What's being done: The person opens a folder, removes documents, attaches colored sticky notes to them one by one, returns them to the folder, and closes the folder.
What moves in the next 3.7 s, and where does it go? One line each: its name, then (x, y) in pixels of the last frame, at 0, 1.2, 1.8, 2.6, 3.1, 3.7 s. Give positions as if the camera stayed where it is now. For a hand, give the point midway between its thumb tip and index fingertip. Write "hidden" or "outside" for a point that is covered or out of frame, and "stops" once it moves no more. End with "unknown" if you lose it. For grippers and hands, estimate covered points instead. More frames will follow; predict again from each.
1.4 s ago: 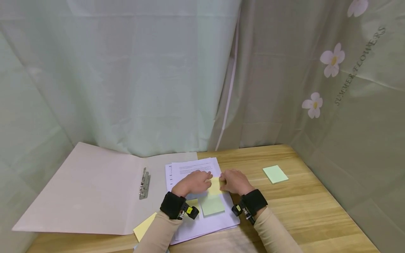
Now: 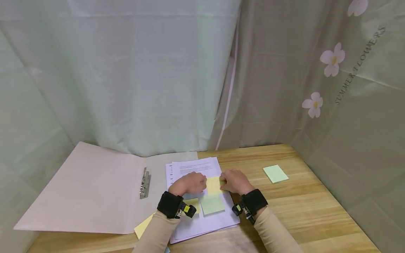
white printed sheet with four sticky notes: (203, 198) (203, 198) (201, 197) (202, 193) (204, 179) (231, 178)
left hand: (198, 186) (166, 183) (166, 190) stops
right hand: (215, 189) (213, 177) (216, 186) (216, 180) (220, 170) (244, 169)

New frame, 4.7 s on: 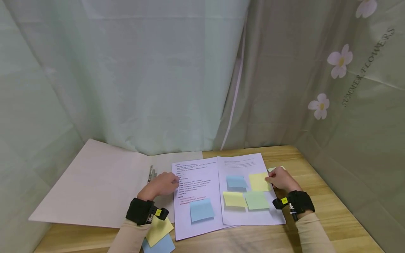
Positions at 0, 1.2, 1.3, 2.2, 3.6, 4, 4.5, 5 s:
green sticky note pad: (276, 169) (276, 169) (278, 174) (277, 168) (236, 156) (213, 172) (209, 162) (207, 158)
left hand: (172, 186) (172, 186) (172, 186) (172, 187) (185, 169) (198, 176) (193, 169) (190, 164)
right hand: (260, 182) (277, 164) (275, 167) (271, 171) (231, 161) (209, 178) (214, 165) (220, 161)

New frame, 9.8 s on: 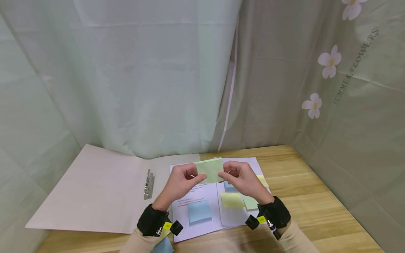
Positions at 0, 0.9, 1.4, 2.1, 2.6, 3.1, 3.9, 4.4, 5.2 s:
green sticky note pad: (209, 171) (195, 159) (205, 174) (210, 176) (205, 171) (200, 167) (194, 162) (188, 159) (207, 170)
single green sticky note: hidden hidden hidden hidden (222, 169) (219, 167) (200, 166) (194, 163) (213, 174)
left hand: (198, 178) (186, 168) (198, 185) (201, 191) (195, 183) (189, 178) (185, 170) (179, 169) (196, 179)
right hand: (212, 175) (211, 166) (204, 176) (202, 181) (213, 173) (217, 174) (219, 167) (217, 167) (211, 171)

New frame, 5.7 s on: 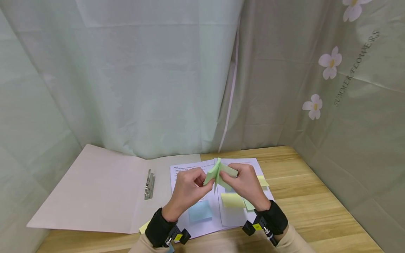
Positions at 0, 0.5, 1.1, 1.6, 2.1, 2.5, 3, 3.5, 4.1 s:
green sticky note pad: (212, 173) (209, 171) (192, 161) (160, 161) (150, 172) (148, 202) (151, 222) (152, 238) (157, 242)
single green sticky note: (227, 174) (227, 172) (236, 167) (239, 165) (239, 165) (235, 167) stops
left hand: (202, 184) (196, 180) (179, 169) (150, 168) (139, 174) (143, 194) (151, 212) (153, 225) (156, 213)
right hand: (215, 175) (221, 175) (228, 168) (230, 167) (230, 166) (228, 168) stops

